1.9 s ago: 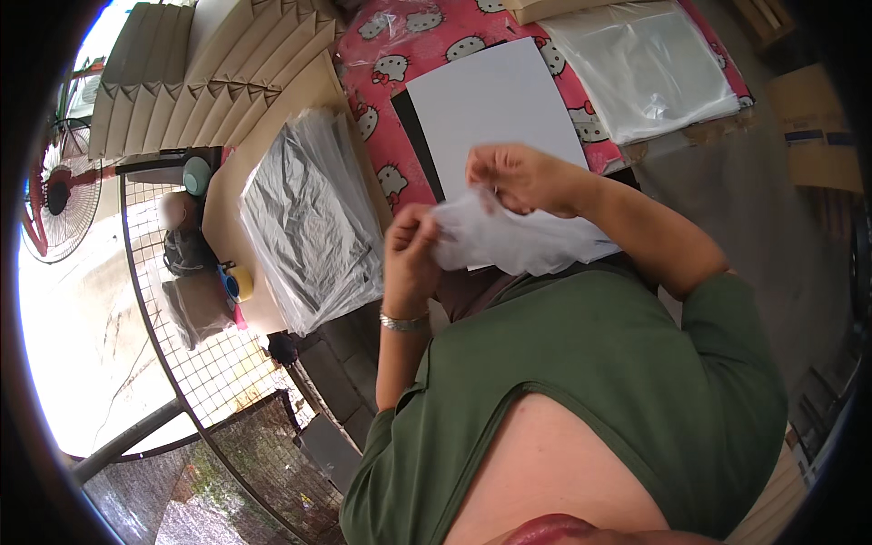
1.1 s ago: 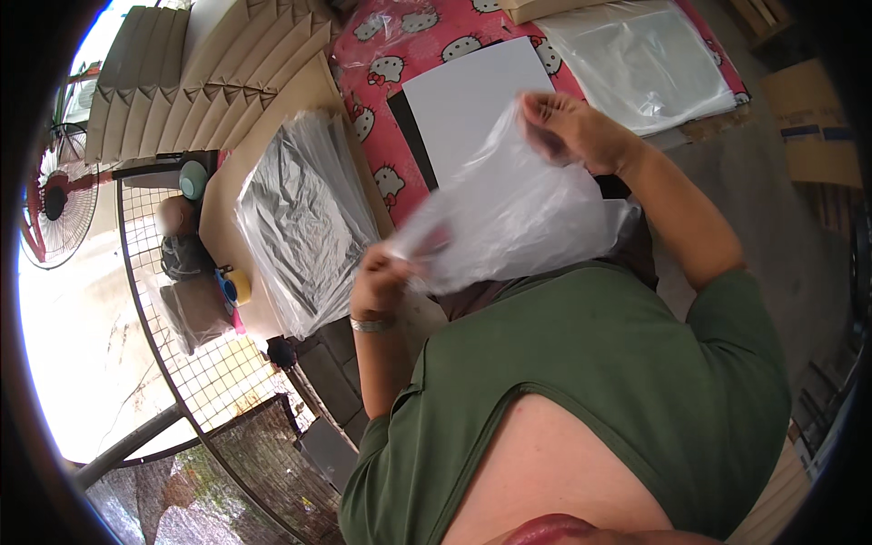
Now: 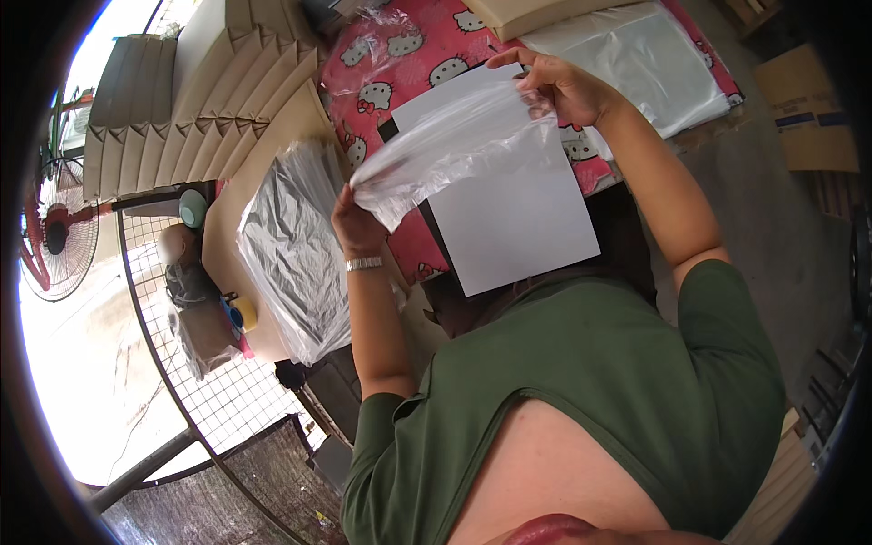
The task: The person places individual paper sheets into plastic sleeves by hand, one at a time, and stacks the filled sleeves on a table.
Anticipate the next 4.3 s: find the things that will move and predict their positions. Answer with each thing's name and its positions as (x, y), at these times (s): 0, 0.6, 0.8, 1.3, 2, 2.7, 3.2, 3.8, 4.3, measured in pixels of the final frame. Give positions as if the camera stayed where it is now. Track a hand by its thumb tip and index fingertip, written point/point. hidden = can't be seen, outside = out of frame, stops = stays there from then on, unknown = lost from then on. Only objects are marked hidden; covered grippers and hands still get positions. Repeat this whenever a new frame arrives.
clear plastic sleeve: (456, 143) (440, 93) (420, 68) (425, 535) (496, 243) (359, 236) (368, 241) (447, 164) (474, 214)
white-faced paper sheet: (497, 184) (492, 175) (469, 157) (463, 297) (496, 238) (373, 216) (381, 223) (455, 170) (479, 210)
left hand: (349, 186)/(370, 166) (383, 116)/(383, 121) (325, 122)/(333, 119) (301, 318)/(307, 331) (402, 228)/(411, 225) (272, 309)/(286, 249) (283, 265)/(287, 216) (446, 256)/(442, 247) (449, 315)/(457, 317)
right hand: (519, 78)/(493, 69) (496, 45)/(500, 45) (491, 20)/(488, 27) (679, 169)/(612, 115) (561, 146)/(551, 135) (535, 115)/(522, 104) (551, 88)/(542, 70) (553, 188)/(558, 183) (592, 265)/(587, 233)

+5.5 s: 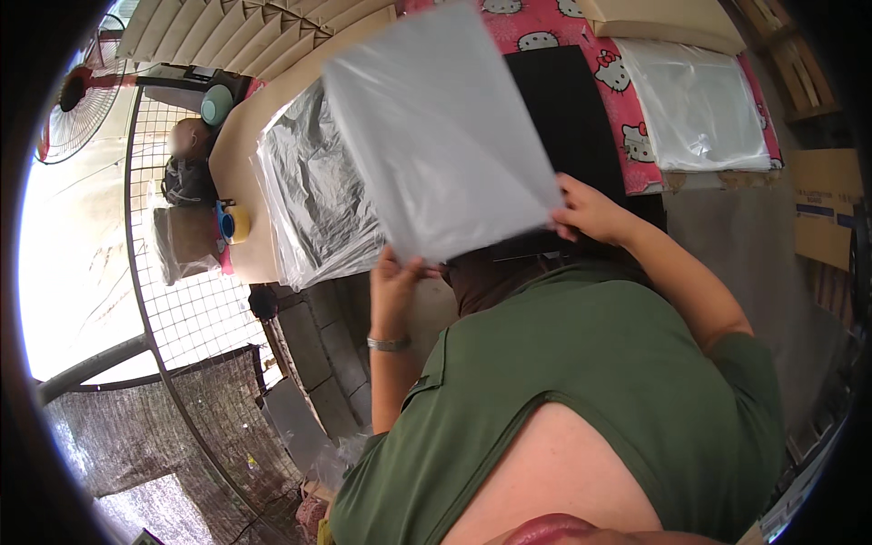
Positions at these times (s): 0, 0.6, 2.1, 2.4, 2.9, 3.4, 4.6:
clear plastic sleeve: (439, 136) (318, 175) (348, 162) stops
white-faced paper sheet: (441, 139) (318, 175) (348, 162) stops
clear plastic sleeve: hidden hidden (628, 227) (595, 216) (576, 205) (559, 222) (553, 173)
left hand: (418, 257)/(411, 241) (295, 277)/(294, 268) (584, 196)/(587, 189) (543, 176)/(547, 172) (535, 163)/(525, 159) (486, 164)/(490, 161) (446, 197)/(451, 191)
right hand: (552, 217)/(540, 195) (485, 179)/(473, 158) (613, 154)/(615, 129) (586, 146)/(583, 144) (575, 117)/(578, 126) (534, 169)/(528, 181) (633, 102)/(618, 109)

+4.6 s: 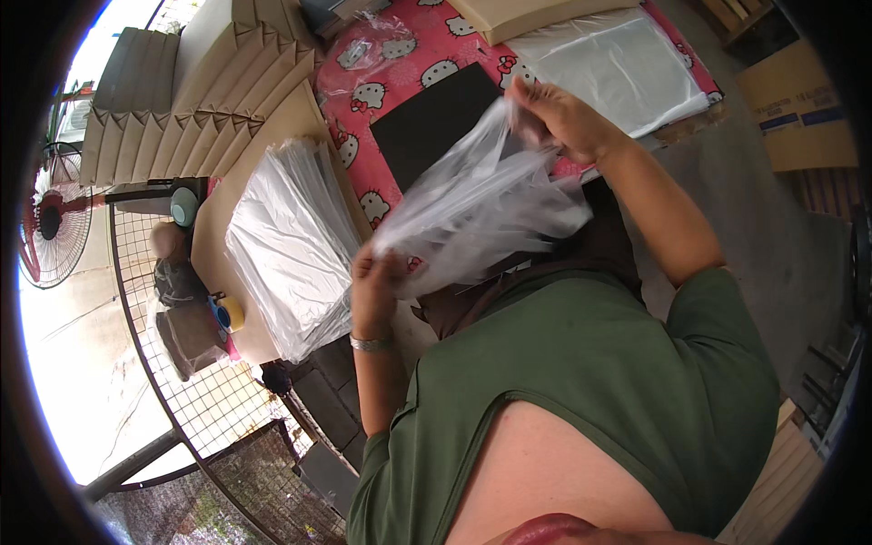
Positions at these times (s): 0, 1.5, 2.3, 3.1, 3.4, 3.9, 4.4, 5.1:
clear plastic sleeve: (470, 204) (422, 106) (375, 90) (538, 330) (540, 329) (546, 330) (264, 195) (288, 245)
black and white paper sheet: (450, 147) (481, 192) (442, 149) (532, 331) (533, 329) (540, 331) (263, 197) (287, 246)
clear plastic sleeve: hidden (462, 180) (353, 222) hidden hidden hidden (436, 279) (304, 352)
left hand: (388, 253)/(392, 246) (360, 141)/(365, 142) (228, 166)/(241, 155) (427, 262)/(428, 265) (428, 267)/(425, 256) (453, 289)/(453, 268) (356, 294)/(360, 294) (269, 358)/(255, 356)
right hand: (519, 110)/(509, 122) (472, 69)/(475, 65) outside (578, 202)/(570, 190) (576, 202)/(573, 187) (563, 234)/(551, 223) (430, 180)/(423, 171) (355, 275)/(346, 246)

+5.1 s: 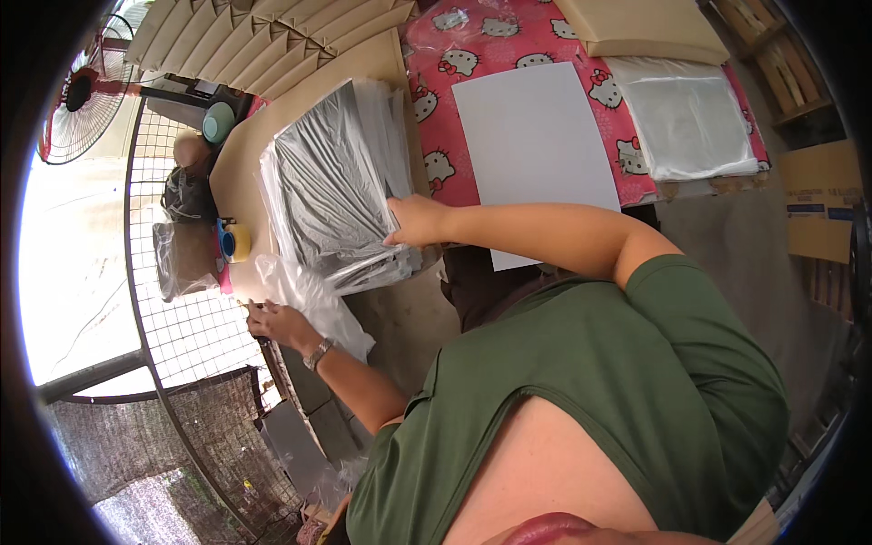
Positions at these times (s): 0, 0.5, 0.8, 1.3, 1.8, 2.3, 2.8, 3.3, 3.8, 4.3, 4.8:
clear plastic sleeve: (311, 302) (431, 254) (574, 228) (583, 223) (561, 223) (562, 215) (519, 173) (516, 109) (507, 87) (509, 55) (525, 195)
white and black paper sheet: (534, 157) (534, 157) (534, 157) (534, 157) (534, 157) (534, 157) (534, 157) (534, 157) (546, 166) (647, 93) (572, 189)
left hand: (271, 300)/(255, 294) (411, 272)/(383, 229) (489, 244)/(469, 174) (502, 203)/(497, 206) (475, 202)/(480, 198) (440, 224)/(461, 209) (419, 172)/(443, 160) (417, 116)/(431, 114) (442, 94)/(443, 102) (341, 71)/(359, 66) (323, 216)/(343, 206)
right hand: (398, 231)/(395, 199) (438, 246)/(384, 181) (539, 181)/(541, 170) (553, 177)/(561, 177) (520, 168)/(517, 187) (590, 157)/(588, 184) (597, 146)/(596, 154) (576, 83)/(564, 71) (552, 66)/(560, 67) (631, 11)/(607, 2) (666, 150)/(626, 114)

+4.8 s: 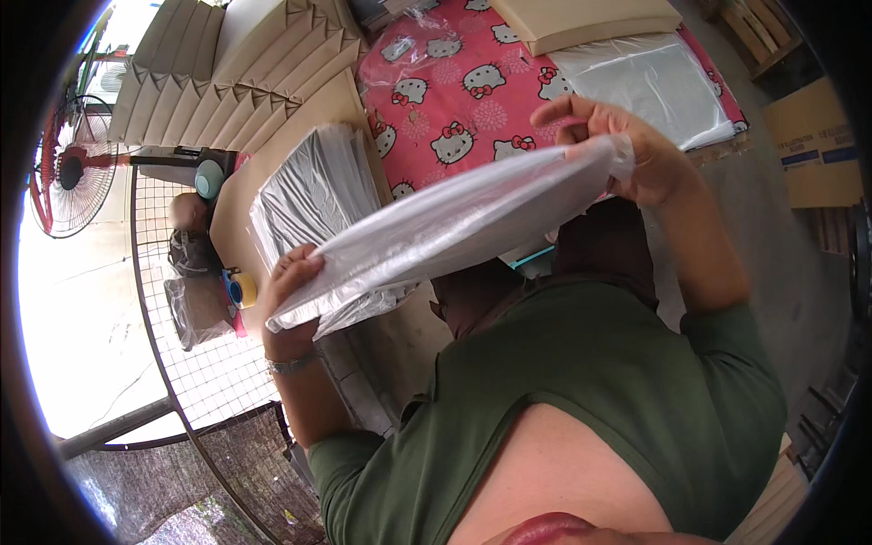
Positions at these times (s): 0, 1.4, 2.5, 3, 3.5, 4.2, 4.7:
clear plastic sleeve: (456, 225) (550, 326) (491, 202) (481, 196) (489, 199) (244, 246) (446, 196)
white and black paper sheet: (456, 229) (550, 313) (491, 202) (482, 200) (484, 201) (242, 250) (438, 216)
left hand: (297, 267)/(314, 254) (443, 289)/(433, 269) (479, 308)/(477, 308) (463, 278)/(467, 278) (482, 307)/(477, 307) (281, 351)/(278, 352) (429, 303)/(424, 296)
right hand: (589, 151)/(545, 123) (605, 230)/(591, 202) (592, 257)/(593, 254) (574, 222)/(572, 234) (584, 255)/(585, 252) (438, 199)/(433, 193) (514, 183)/(507, 155)

